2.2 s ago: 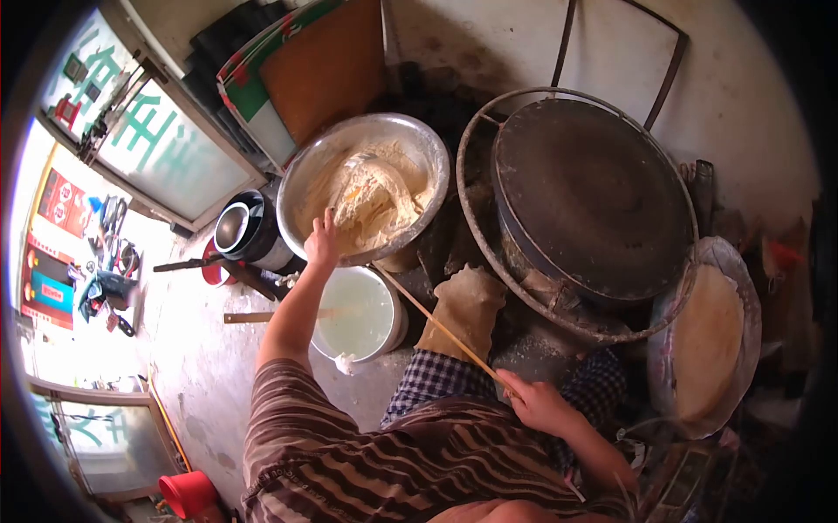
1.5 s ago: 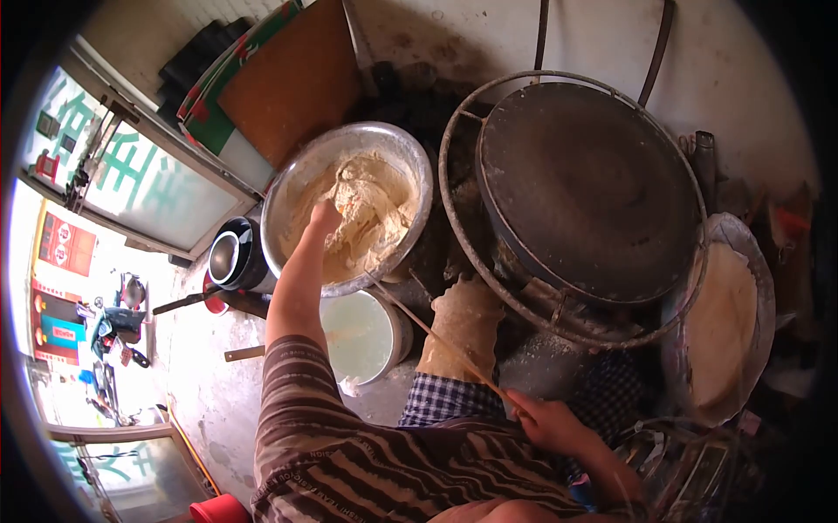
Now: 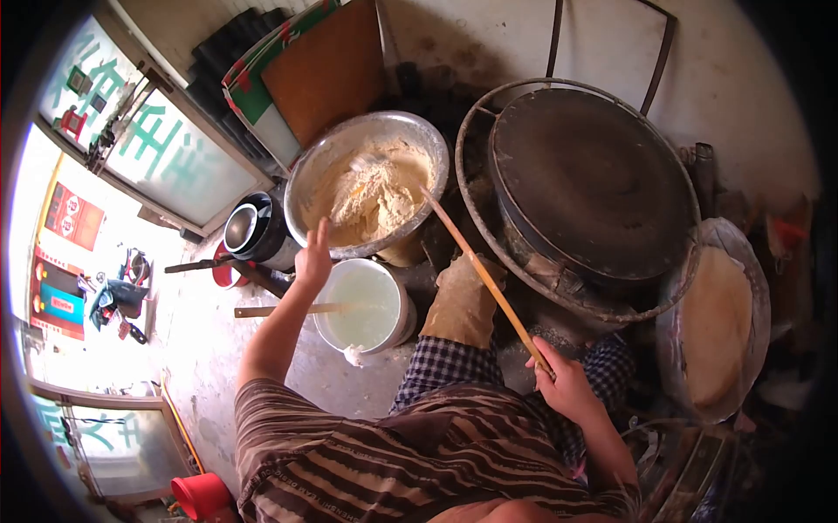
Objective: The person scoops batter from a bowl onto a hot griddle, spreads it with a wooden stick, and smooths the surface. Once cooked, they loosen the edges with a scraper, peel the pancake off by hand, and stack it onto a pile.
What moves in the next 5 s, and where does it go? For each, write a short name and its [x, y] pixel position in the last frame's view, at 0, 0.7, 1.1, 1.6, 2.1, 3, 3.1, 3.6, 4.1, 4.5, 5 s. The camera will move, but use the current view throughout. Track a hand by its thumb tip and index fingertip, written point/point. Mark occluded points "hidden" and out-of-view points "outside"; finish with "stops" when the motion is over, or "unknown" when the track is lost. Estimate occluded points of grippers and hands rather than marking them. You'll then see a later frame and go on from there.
long flat wooden stick: [492, 285] [502, 263] [509, 267] [509, 278] [494, 279] [443, 203] [451, 209] [484, 249] [512, 262] [578, 282] [649, 336]
metal ladle: [334, 212] [370, 177] [377, 191] [379, 209] [368, 210] [373, 232] [380, 231] [391, 221] [370, 214] [415, 191] [588, 260]
lump of pale dough: hidden hidden hidden hidden hidden [392, 205] [393, 202] [391, 184] [372, 167] [439, 131] [628, 254]
left hand: [322, 250]/[322, 222] [364, 207]/[367, 204] [373, 201]/[373, 189] [359, 237]/[366, 217] [349, 246]/[351, 231] [371, 244]/[365, 246] [377, 242]/[374, 245] [383, 243]/[390, 242] [365, 246]/[374, 239] [389, 252]/[400, 236] [530, 295]/[540, 266]
right hand: [540, 371]/[536, 338] [545, 359]/[544, 329] [547, 365]/[548, 333] [550, 376]/[549, 343] [541, 357]/[537, 327] [468, 207]/[460, 211] [473, 216]/[463, 216] [504, 280]/[500, 254] [541, 316]/[536, 295] [589, 353]/[584, 349] [634, 395]/[633, 390]

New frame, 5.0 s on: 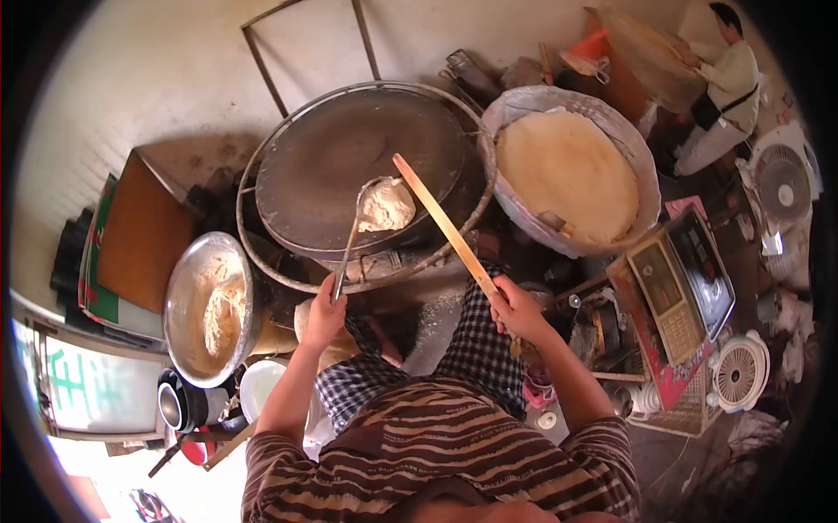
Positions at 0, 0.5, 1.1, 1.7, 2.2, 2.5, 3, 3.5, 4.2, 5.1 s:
long flat wooden stick: [458, 245] [433, 233] [423, 248] [446, 237] [473, 227] [423, 257] [432, 247] [442, 245] [447, 217] [421, 233]
metal ladle: [351, 241] [228, 262] [228, 339] stops
lump of pale dough: [386, 205] [382, 206] [396, 200] [416, 184] [427, 177] [427, 182] [426, 178] [420, 184] [420, 175] [415, 179]
left hand: [342, 299]/[334, 273] [248, 322]/[235, 300] [264, 325]/[250, 311] [333, 278]/[342, 280] [307, 275]/[313, 281] [304, 274]/[314, 276] [303, 278]/[310, 282] [301, 279]/[310, 281] [286, 271]/[294, 275] [282, 274]/[291, 276]
right hand: [492, 296]/[491, 293] [479, 294]/[483, 289] [461, 294]/[464, 290] [491, 291]/[498, 285] [514, 274]/[518, 272] [477, 299]/[481, 296] [493, 284]/[497, 281] [492, 283]/[496, 279] [484, 264]/[491, 265] [464, 284]/[469, 281]

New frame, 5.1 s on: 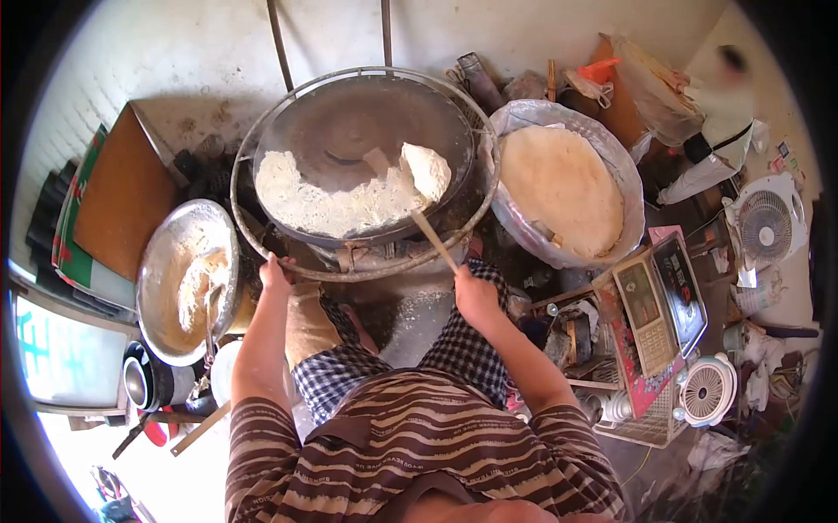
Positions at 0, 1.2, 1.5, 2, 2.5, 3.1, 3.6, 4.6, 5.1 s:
long flat wooden stick: [424, 226] [421, 243] [448, 213] [428, 228] [430, 240] [458, 223] [442, 204] [445, 216] [435, 203]
left hand: [269, 252]/[277, 255] [293, 264]/[302, 265] [269, 252]/[277, 256] [285, 258]/[291, 263] [275, 257]/[287, 261] [272, 254]/[278, 260] [291, 262]/[302, 266] [290, 254]/[299, 260] [297, 259]/[309, 263]
right hand: [462, 281]/[465, 279] [455, 285]/[459, 282] [479, 267]/[481, 267] [467, 275]/[473, 274] [474, 291]/[476, 286] [494, 268]/[498, 267] [469, 255]/[477, 256] [487, 262]/[492, 261] [465, 255]/[469, 257]

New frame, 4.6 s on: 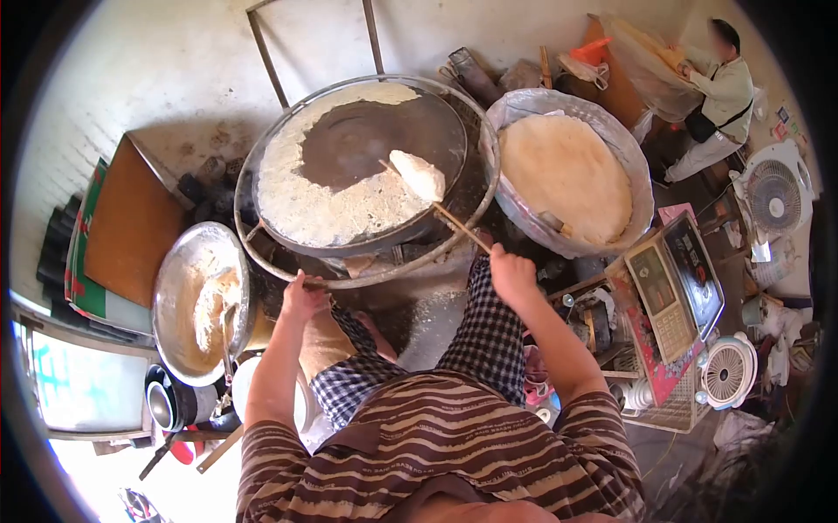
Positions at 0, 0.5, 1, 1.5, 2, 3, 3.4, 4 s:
long flat wooden stick: [449, 217] [437, 206] [422, 230] [436, 208] [405, 232] [449, 223] [430, 204] [396, 226]
lump of pale dough: [419, 177] [424, 170] [413, 179] [421, 174] [410, 179] [397, 179] [394, 171] [399, 161]
left hand: [299, 268]/[309, 273] [306, 272]/[319, 275] [277, 265]/[288, 269] [274, 266]/[282, 269] [297, 269]/[305, 274] [273, 263]/[282, 268] [297, 272]/[309, 279] [281, 274]/[291, 277]
right hand: [495, 260]/[500, 258] [472, 255]/[476, 256] [469, 272]/[472, 269] [476, 256]/[477, 256] [456, 272]/[459, 268] [503, 260]/[511, 260] [489, 250]/[492, 248] [448, 270]/[453, 266]

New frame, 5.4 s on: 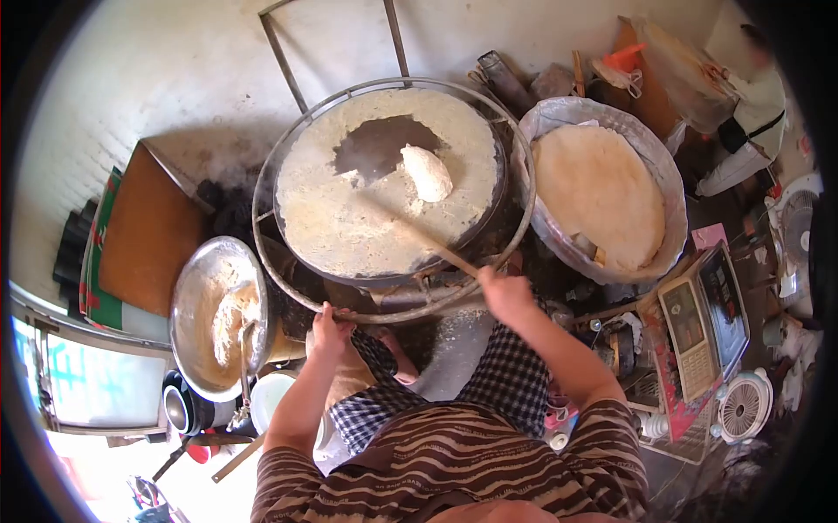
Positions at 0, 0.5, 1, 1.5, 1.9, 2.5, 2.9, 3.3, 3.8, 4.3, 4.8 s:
long flat wooden stick: [429, 245] [428, 258] [454, 237] [465, 225] [457, 223] [440, 211] [445, 209] [452, 214] [419, 225] [413, 241] [432, 212]
lump of pale dough: [427, 174] [425, 179] [421, 180] [418, 178] [420, 176] [422, 167] [420, 167] [413, 170] [402, 171] [394, 175] [390, 168]
left hand: [325, 302]/[334, 307] [310, 297]/[323, 299] [320, 303]/[328, 306] [321, 303]/[335, 307] [330, 301]/[337, 306] [354, 301]/[369, 307] [310, 290]/[316, 294] [342, 298]/[355, 306] [284, 280]/[275, 288] [372, 298]/[353, 266] [269, 338]/[249, 314]
right hand: [491, 285]/[493, 277] [494, 293]/[494, 288] [511, 278]/[513, 275] [521, 264]/[523, 262] [512, 265]/[515, 261] [486, 265]/[487, 263] [493, 258]/[496, 256] [498, 254]/[500, 254] [464, 267]/[467, 266] [482, 277]/[485, 274] [486, 256]/[489, 258]

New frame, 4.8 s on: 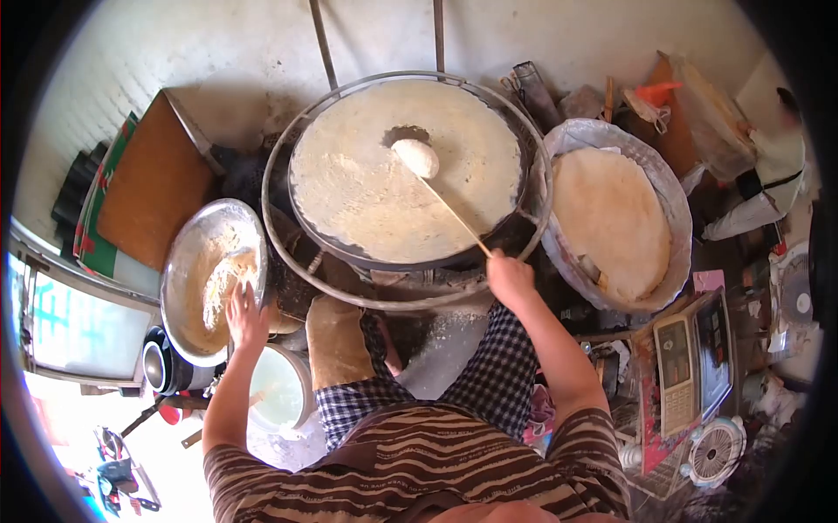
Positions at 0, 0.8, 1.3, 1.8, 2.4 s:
long flat wooden stick: [450, 209] [457, 205] [451, 189] [448, 213] [444, 230]
metal ladle: [232, 314] [228, 325] [265, 207] [399, 180] [248, 222]
lump of pale dough: [416, 158] [417, 151] [422, 133] [406, 144] [245, 167]
left hand: [263, 310]/[246, 282] [233, 356]/[230, 345] [267, 259]/[266, 252] [427, 219]/[419, 210] [243, 272]/[258, 244]
right hand: [496, 262]/[498, 264] [496, 256]/[499, 256] [486, 237]/[491, 237] [466, 259]/[471, 263] [463, 270]/[466, 275]

